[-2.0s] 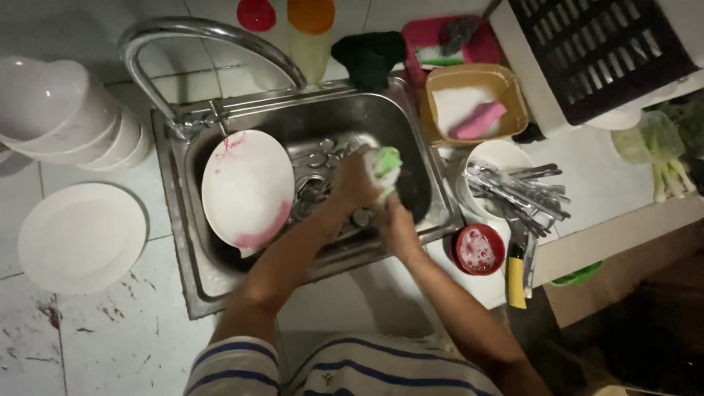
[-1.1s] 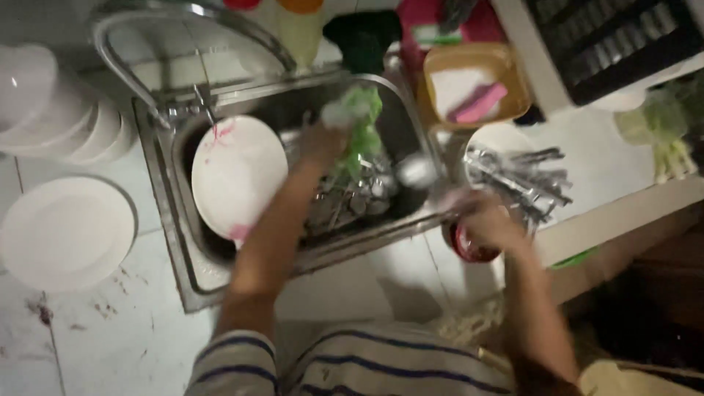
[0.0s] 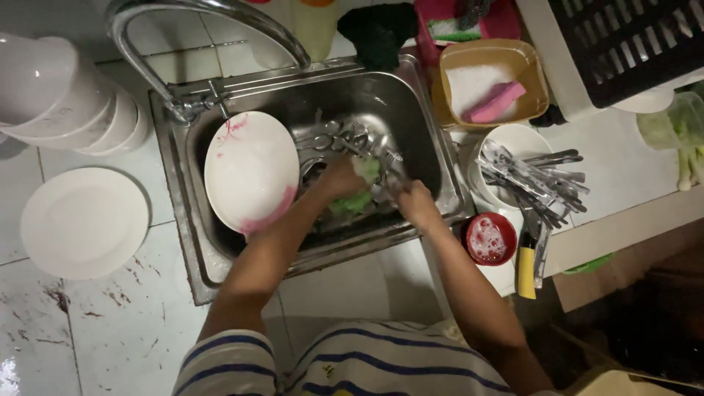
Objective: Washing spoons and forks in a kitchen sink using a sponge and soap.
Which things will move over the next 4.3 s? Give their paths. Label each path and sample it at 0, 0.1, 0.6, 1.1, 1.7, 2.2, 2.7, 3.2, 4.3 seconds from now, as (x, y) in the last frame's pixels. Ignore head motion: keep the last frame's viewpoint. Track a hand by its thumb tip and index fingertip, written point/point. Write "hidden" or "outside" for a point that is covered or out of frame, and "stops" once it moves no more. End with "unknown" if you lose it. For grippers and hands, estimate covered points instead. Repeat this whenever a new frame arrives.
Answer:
green soapy sponge cloth: (361, 181) (370, 184) (376, 163) (340, 117) (365, 138) (374, 156) (370, 143) (400, 166) (380, 164)
small bunch of metal spoons: (394, 179) (394, 166) (391, 198) (378, 178) (393, 154) (399, 148) (420, 129) (549, 82) hidden
left hand: (370, 184)/(354, 175) (378, 187)/(364, 165) (381, 174)/(378, 141) (353, 121)/(344, 121) (367, 158)/(368, 144) (388, 155)/(373, 159) (357, 179)/(366, 137) (385, 181)/(383, 172) (381, 185)/(367, 169)
right hand: (395, 191)/(396, 193) (386, 174)/(385, 179) (388, 190)/(384, 170) (369, 181)/(369, 182) (392, 152)/(390, 147) (401, 153)/(392, 144) (419, 126)/(424, 117) (521, 97)/(499, 108) (393, 168)/(388, 161)

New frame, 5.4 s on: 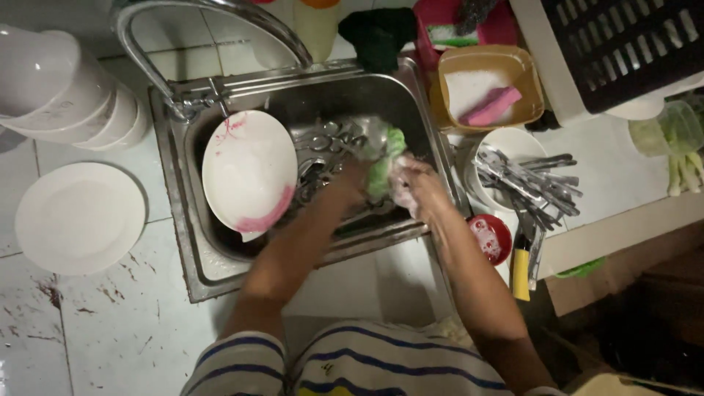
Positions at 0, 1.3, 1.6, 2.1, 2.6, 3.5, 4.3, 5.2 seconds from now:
green soapy sponge cloth: (382, 157) (380, 135) (386, 164) (400, 164) (368, 122) (389, 134) (388, 148) hidden
small bunch of metal cutlery: (398, 176) (571, 103) (518, 164) hidden hidden hidden hidden hidden
small bunch of metal cutlery: hidden hidden hidden hidden (394, 164) (405, 176) (407, 147) (517, 160)
left hand: (383, 148)/(394, 139) (386, 158)/(380, 138) (375, 171)/(373, 166) (396, 169)/(392, 164) (381, 130)/(359, 116) (378, 99)/(384, 121) (393, 133)/(390, 126) (324, 144)/(321, 143)
right hand: (400, 166)/(393, 166) (612, 78)/(608, 81) (517, 162)/(513, 141) (480, 156)/(484, 149) (399, 175)/(393, 164) (405, 173)/(407, 174) (412, 148)/(406, 140) (518, 164)/(524, 148)

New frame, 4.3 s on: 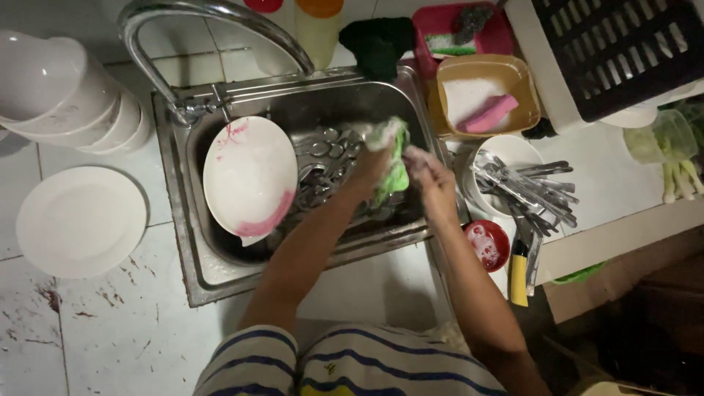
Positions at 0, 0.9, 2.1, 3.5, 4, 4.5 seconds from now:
green soapy sponge cloth: (389, 157) hidden (375, 150) (390, 145) (383, 150) (393, 186)
small bunch of metal cutlery: (409, 157) (520, 171) hidden hidden hidden hidden
large metal spoon: hidden hidden (387, 160) (415, 151) (408, 162) (399, 210)
left hand: (394, 142)/(392, 135) (325, 152)/(322, 150) (380, 158)/(378, 152) (373, 156)/(371, 154) (369, 154)/(368, 155) (389, 195)/(394, 179)
right hand: (414, 159)/(408, 151) (520, 175)/(527, 159) (380, 165)/(378, 158) (412, 180)/(401, 182) (408, 189)/(400, 186) (403, 222)/(393, 217)

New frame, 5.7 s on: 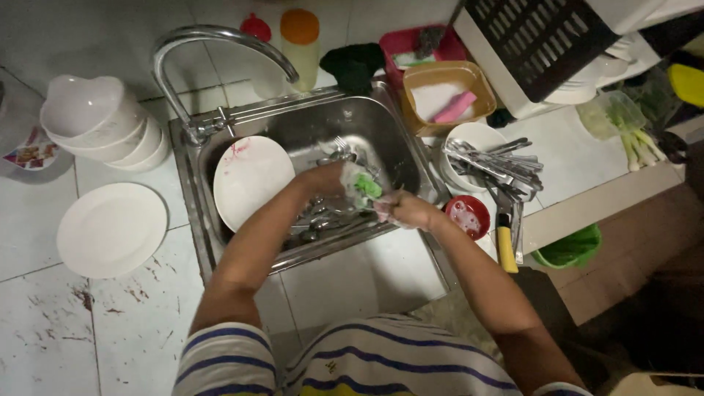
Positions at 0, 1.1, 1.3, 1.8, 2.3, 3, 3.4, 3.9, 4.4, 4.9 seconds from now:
green soapy sponge cloth: (362, 186) (365, 172) (306, 140) (344, 177) (361, 161) (326, 138) (332, 153) (347, 169) (367, 166) (358, 199)
large metal spoon: (376, 202) (461, 142) (495, 149) hidden hidden hidden hidden hidden hidden hidden
small bunch of metal cutlery: hidden hidden hidden hidden (377, 186) (371, 194) (360, 170) (367, 184) (404, 185) (485, 158)
left hand: (355, 203)/(364, 192) (375, 186)/(378, 160) (314, 145)/(316, 136) (340, 188)/(336, 189) (360, 170)/(358, 157) (331, 145)/(329, 130) (337, 186)/(332, 166) (346, 160)/(347, 153) (365, 156)/(363, 156) (346, 197)/(342, 198)
right hand: (380, 209)/(376, 213) (482, 183)/(475, 183) (516, 167)/(522, 168) (394, 171)/(404, 174) (375, 183)/(373, 190) (369, 171)/(361, 173) (362, 185)/(357, 177) (364, 197)/(361, 193) (421, 202)/(424, 207) (495, 160)/(504, 163)

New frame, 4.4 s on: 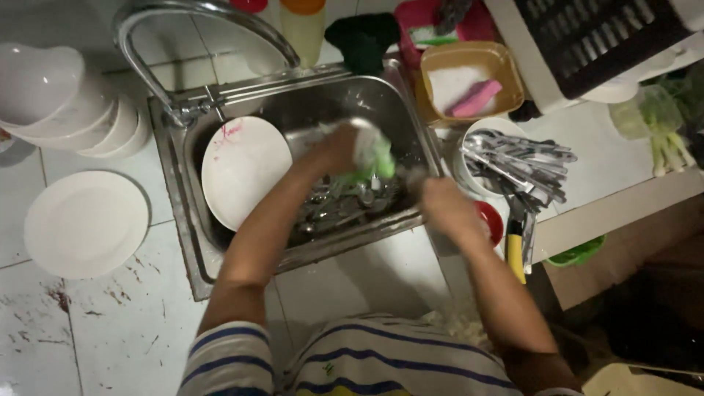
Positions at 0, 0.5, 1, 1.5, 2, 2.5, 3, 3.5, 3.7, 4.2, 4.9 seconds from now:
green soapy sponge cloth: (373, 156) (357, 179) (363, 169) (370, 149) (369, 141) (344, 125) (329, 116) (361, 124) (363, 128) (364, 140) (366, 157)
small bunch of metal cutlery: (412, 179) (506, 156) hidden hidden hidden hidden hidden hidden hidden hidden hidden
metal spoon: hidden hidden (403, 157) (411, 126) (393, 155) (363, 158) (365, 161) (392, 178) (509, 144) hidden hidden
left hand: (372, 145)/(368, 143) (345, 177)/(341, 177) (368, 168)/(354, 148) (380, 141)/(369, 119) (370, 127)/(366, 104) (354, 143)/(340, 131) (343, 125)/(328, 114) (366, 106)/(370, 113) (366, 136)/(366, 122) (339, 197)/(338, 196) (359, 159)/(350, 145)
right hand: (430, 199)/(432, 204) (518, 160)/(527, 162) (402, 171)/(415, 176) (399, 135)/(387, 142) (391, 146)/(389, 144) (359, 178)/(358, 180) (367, 185)/(371, 185) (407, 176)/(405, 175) (532, 177)/(519, 163) (457, 177)/(466, 171) (381, 196)/(378, 195)

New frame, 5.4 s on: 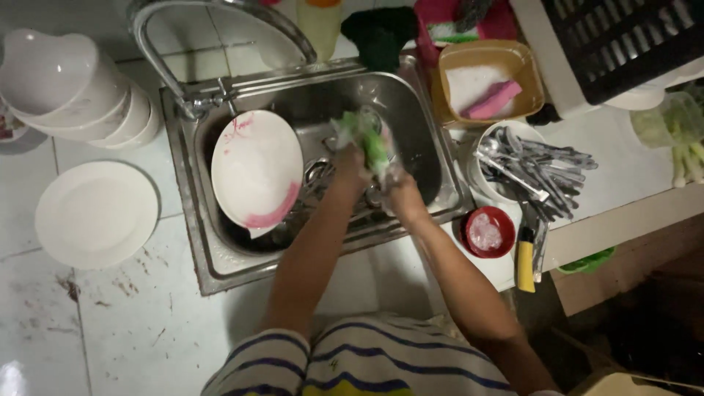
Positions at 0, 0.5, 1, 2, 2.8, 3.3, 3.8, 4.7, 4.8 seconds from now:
green soapy sponge cloth: (365, 141) (370, 133) (408, 150) (368, 144) (326, 120) (348, 133) (373, 143) (341, 124) (343, 144)
small bunch of metal cutlery: (385, 173) (385, 175) (452, 101) hidden hidden hidden hidden hidden hidden
small bunch of metal forks and spoons: hidden hidden hidden hidden (380, 159) (376, 162) (384, 181) (535, 141) (532, 139)
left hand: (374, 144)/(373, 140) (374, 128)/(375, 115) (405, 161)/(409, 134) (357, 148)/(352, 148) (322, 105)/(328, 117) (341, 137)/(342, 127) (367, 156)/(365, 156) (341, 130)/(337, 115) (344, 147)/(337, 130)
right hand: (388, 180)/(381, 175) (378, 177)/(378, 188) (464, 124)/(458, 120) (411, 161)/(413, 153) (381, 179)/(384, 165) (391, 189)/(384, 178) (392, 180)/(386, 187) (528, 160)/(535, 153) (522, 163)/(527, 152)

